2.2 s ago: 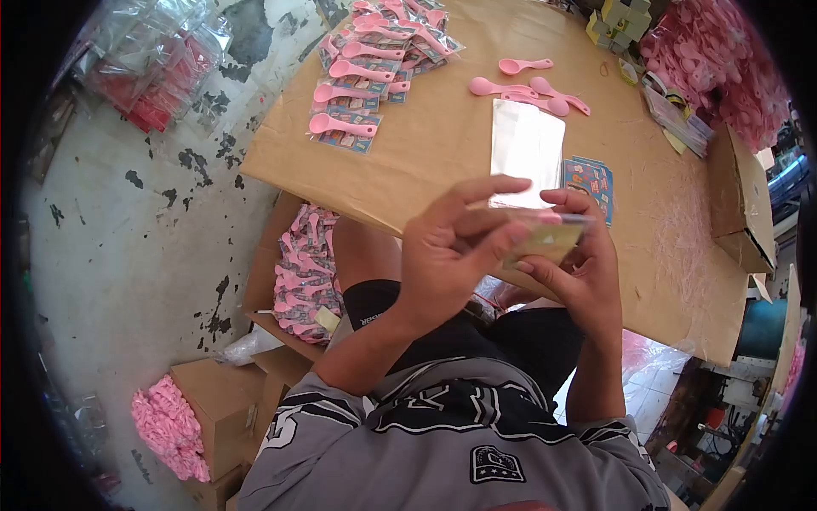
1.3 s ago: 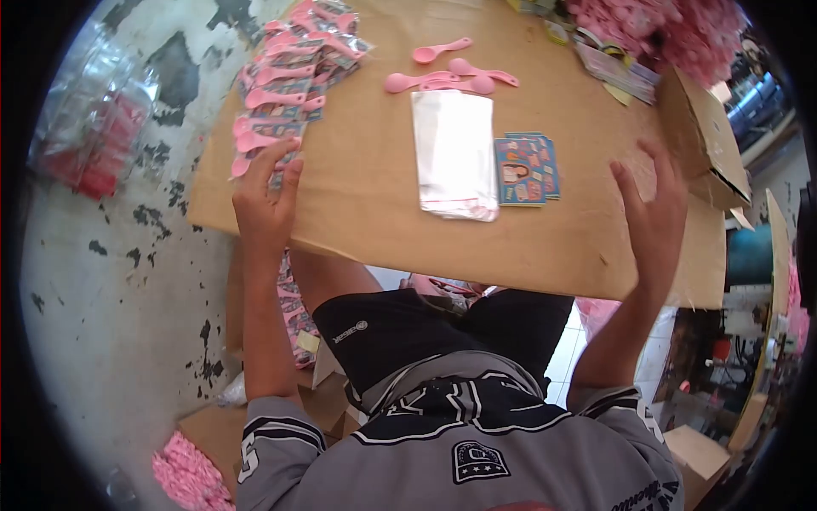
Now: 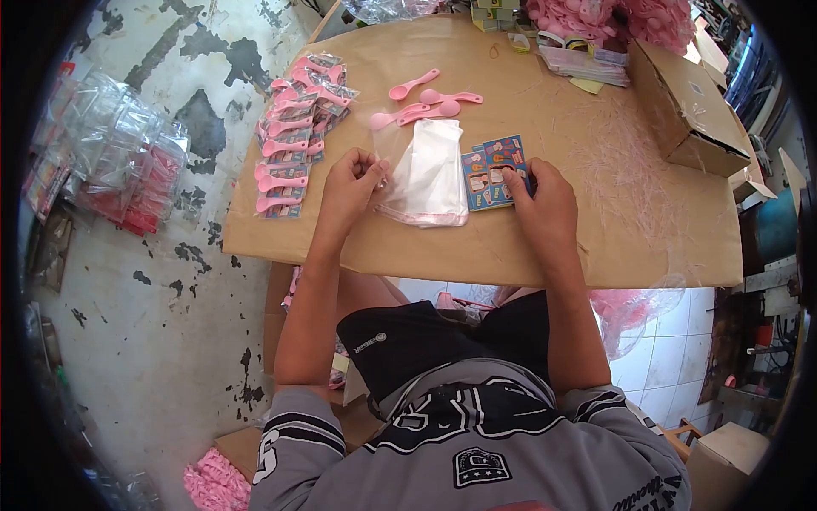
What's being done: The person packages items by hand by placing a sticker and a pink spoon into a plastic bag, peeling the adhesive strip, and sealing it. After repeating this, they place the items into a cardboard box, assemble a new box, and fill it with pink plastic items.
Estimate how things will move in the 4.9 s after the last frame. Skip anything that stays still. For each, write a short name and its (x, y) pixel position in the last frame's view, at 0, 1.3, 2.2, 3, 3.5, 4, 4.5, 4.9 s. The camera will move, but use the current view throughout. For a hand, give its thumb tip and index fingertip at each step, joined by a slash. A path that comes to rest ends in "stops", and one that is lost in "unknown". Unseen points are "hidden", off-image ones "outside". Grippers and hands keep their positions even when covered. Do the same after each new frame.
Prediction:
clear plastic bag: (403, 166) (372, 183) (343, 172) (378, 203) (368, 187) (356, 231) (331, 225) (312, 236)
blue sticker card: (503, 164) (488, 149) (405, 184) (405, 205) (370, 193) (348, 230) (317, 223) (313, 231)
left hand: (385, 163)/(379, 166) (371, 181)/(389, 172) (363, 170)/(370, 158) (394, 187)/(398, 171) (410, 202)/(407, 175) (351, 201)/(338, 160) (345, 196)/(357, 169) (296, 207)/(306, 191)
right hand: (510, 172)/(526, 181) (513, 155)/(514, 164) (443, 196)/(443, 194) (449, 206)/(450, 200) (433, 196)/(435, 186) (416, 231)/(424, 231) (399, 237)/(403, 218) (429, 119)/(432, 113)

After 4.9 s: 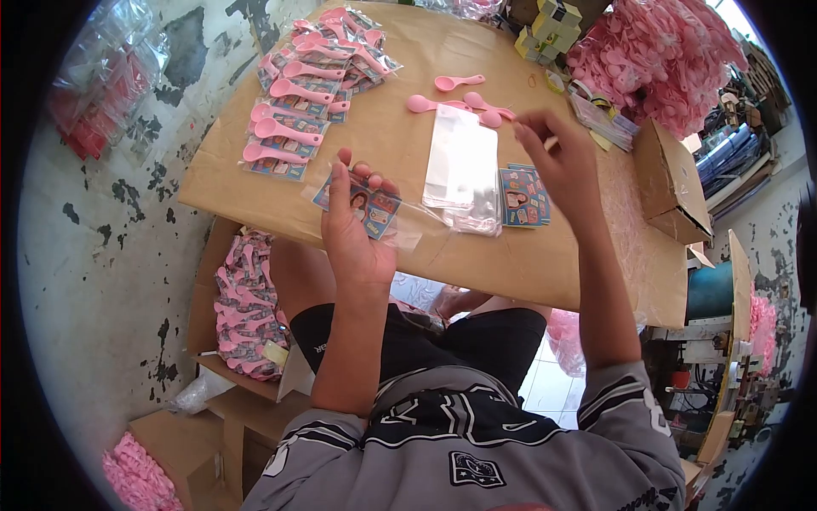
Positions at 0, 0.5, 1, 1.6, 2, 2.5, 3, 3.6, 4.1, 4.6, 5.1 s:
clear plastic bag: (377, 212) (336, 207) (392, 199) (446, 221) (441, 229) (455, 231) (511, 223) (487, 249) (494, 254) (482, 262) (474, 254)
blue sticker card: (361, 204) (319, 204) (381, 190) (431, 205) (424, 211) (441, 216) (504, 227) (478, 264) (490, 267) (480, 269) (471, 261)
pink plastic spoon: (488, 106) (502, 100) (442, 225) (423, 202) (421, 201) (435, 207) (524, 207) (488, 235) (501, 244) (490, 240) (478, 228)
left hand: (335, 168)/(346, 151) (277, 184)/(294, 156) (347, 168)/(366, 139) (398, 170)/(424, 152) (404, 178)/(430, 159) (436, 179)/(451, 169) (456, 187)/(472, 171) (494, 244)/(489, 196) (497, 254)/(497, 194) (497, 249)/(488, 204) (480, 238)/(479, 205)
right hand: (522, 131)/(521, 125) (522, 125)/(517, 115) (487, 245)/(474, 232) (469, 244)/(480, 230) (459, 249)/(477, 205) (515, 237)/(507, 212) (518, 231)/(522, 208) (526, 197)/(521, 192) (520, 208)/(527, 190) (613, 183)/(617, 180) (502, 227)/(494, 225)

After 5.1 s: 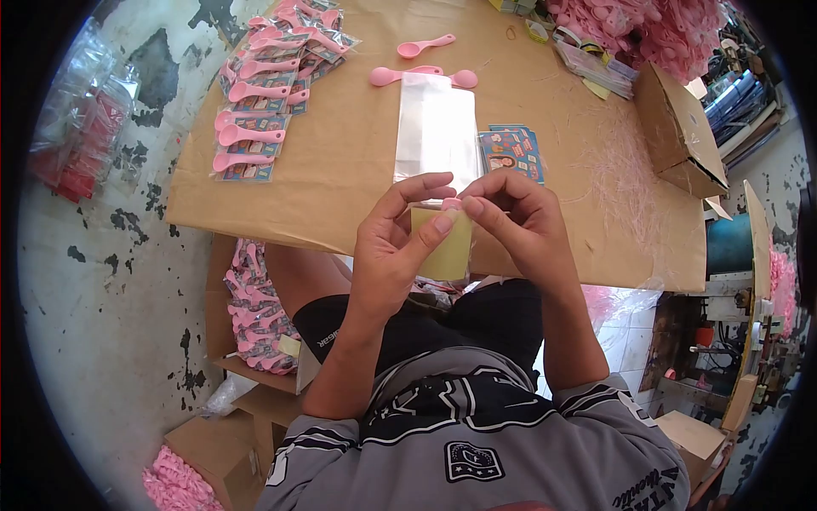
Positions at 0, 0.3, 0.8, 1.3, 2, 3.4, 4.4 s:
clear plastic bag: (444, 238) (461, 237) (470, 236) (456, 246) (467, 232) (247, 142) (248, 138)
blue sticker card: (442, 245) (458, 243) (467, 243) (457, 252) (465, 238) (253, 145) (250, 144)
pink plastic spoon: (451, 204) (467, 205) (471, 205) (456, 219) (471, 205) (247, 135) (247, 133)
left hand: (447, 219)/(445, 180) (448, 212)/(449, 188) (449, 210)/(452, 190) (423, 232)/(427, 225) (440, 227)/(431, 204) (226, 161)/(229, 130) (411, 188)/(405, 88)
right hand: (473, 203)/(467, 200) (485, 203)/(480, 200) (498, 204)/(490, 191) (489, 223)/(476, 223) (494, 214)/(495, 184) (552, 202)/(556, 196) (539, 162)/(553, 130)

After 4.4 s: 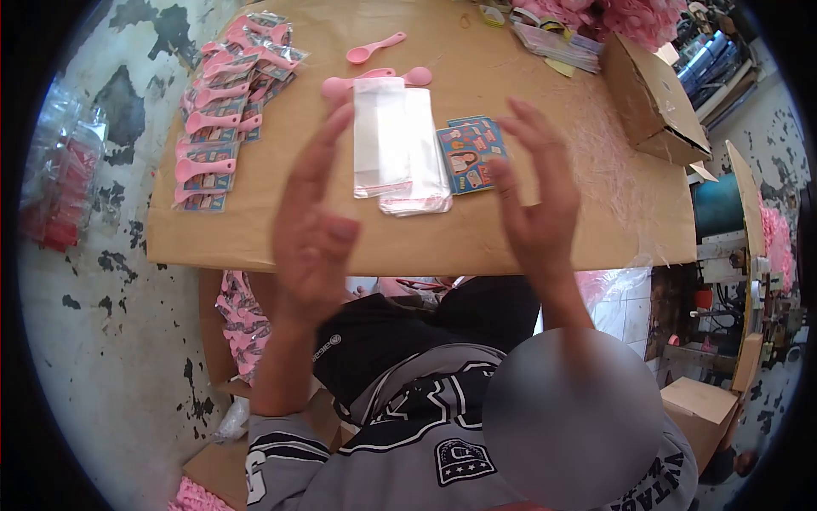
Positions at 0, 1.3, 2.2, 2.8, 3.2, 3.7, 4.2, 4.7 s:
clear plastic bag: hidden hidden (383, 137) (383, 137) (383, 137) (399, 151) (428, 235) (448, 246)
left hand: (344, 217)/(334, 106) (349, 185)/(465, 175) (305, 499)/outside (369, 193)/(366, 166) (372, 188)/(371, 179) (386, 202)/(373, 182) (423, 277)/(414, 271) (445, 269)/(434, 212)
right hand: (495, 158)/(506, 121) (493, 273)/(491, 236) (507, 205)/(519, 155) (562, 150)/(575, 133) (494, 194)/(494, 179) (467, 191)/(465, 179) (456, 181)/(431, 212) (455, 211)/(440, 198)

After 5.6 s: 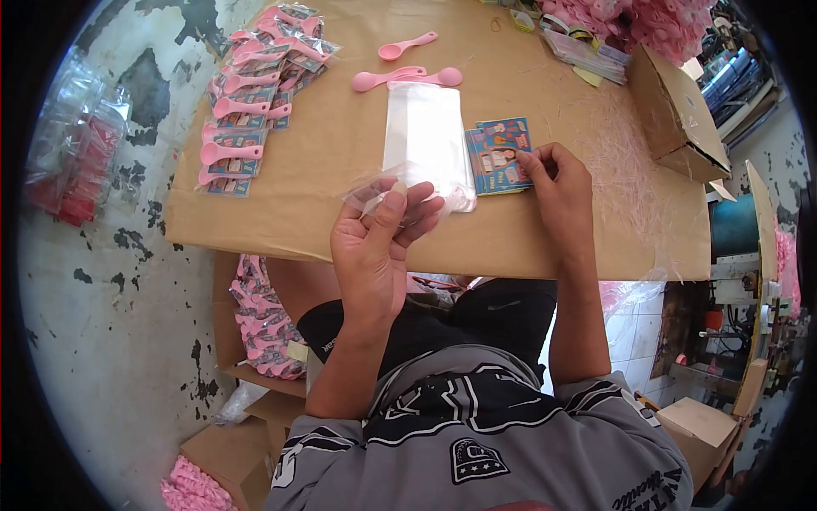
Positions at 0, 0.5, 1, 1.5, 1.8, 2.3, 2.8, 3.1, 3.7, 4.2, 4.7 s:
clear plastic bag: (389, 194) (367, 179) (390, 178) (420, 194) (421, 176) (425, 215) (376, 200) (329, 209) (327, 215) (323, 189) (421, 196)
blue sticker card: (507, 151) (465, 194) (459, 187) (444, 186) (422, 176) (414, 210) (377, 200) (313, 207) (305, 214) (308, 187) (399, 187)
pink plastic spoon: (405, 45) (405, 45) (405, 45) (405, 45) (405, 45) (405, 45) (405, 45) (405, 45) (417, 48) (423, 216) (390, 172)
left hand: (390, 194)/(392, 180) (380, 183)/(382, 168) (409, 180)/(405, 163) (420, 182)/(415, 165) (434, 196)/(426, 173) (400, 179)/(384, 129) (355, 171)/(368, 145) (275, 183)/(291, 164) (254, 204)/(282, 168) (254, 179)/(282, 141) (354, 157)/(395, 132)
right hand: (524, 154)/(530, 162) (488, 196)/(482, 195) (487, 200)/(479, 196) (484, 191)/(481, 179) (461, 188)/(461, 178) (442, 219)/(453, 221) (439, 229)/(436, 195) (447, 81)/(434, 66) (442, 56)/(440, 48) (457, 242)/(449, 228) (445, 217)/(462, 196)

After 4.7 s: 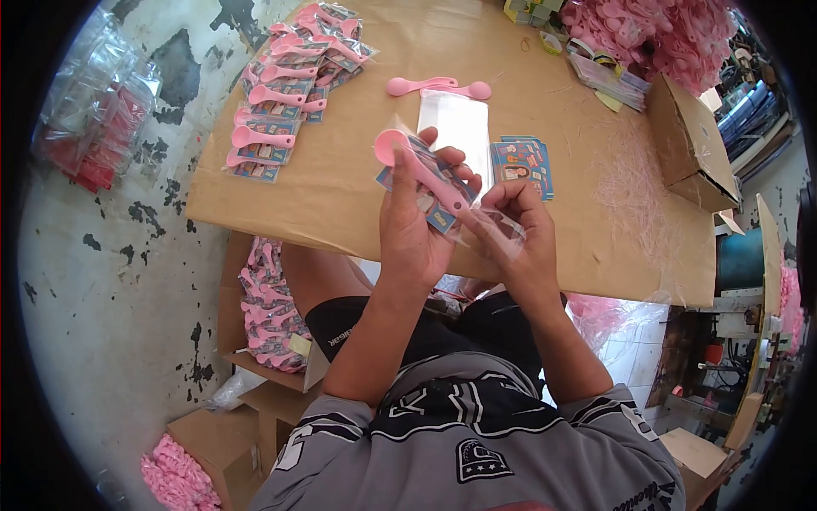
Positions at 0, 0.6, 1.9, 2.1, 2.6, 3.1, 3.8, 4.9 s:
clear plastic bag: (447, 198) (439, 221) (475, 240) (475, 243) (455, 222) (466, 223) (474, 222) (265, 82)
blue sticker card: (428, 187) (423, 204) (472, 244) (472, 247) (453, 227) (466, 229) (474, 225) (267, 87)
pink plastic spoon: (421, 171) (414, 187) (483, 222) (494, 227) (463, 262) (470, 263) (472, 200) (260, 80)
left hand: (391, 153)/(430, 135) (399, 157)/(440, 141) (476, 235)/(468, 167) (479, 236)/(470, 171) (460, 197)/(465, 176) (443, 203)/(445, 183) (461, 227)/(452, 185) (438, 155)/(406, 145)
right hand: (468, 218)/(486, 201) (477, 210)/(451, 190) (496, 176)/(493, 155) (516, 161)/(524, 144) (541, 186)/(530, 178) (496, 192)/(487, 183) (492, 221)/(506, 195) (523, 182)/(549, 184)

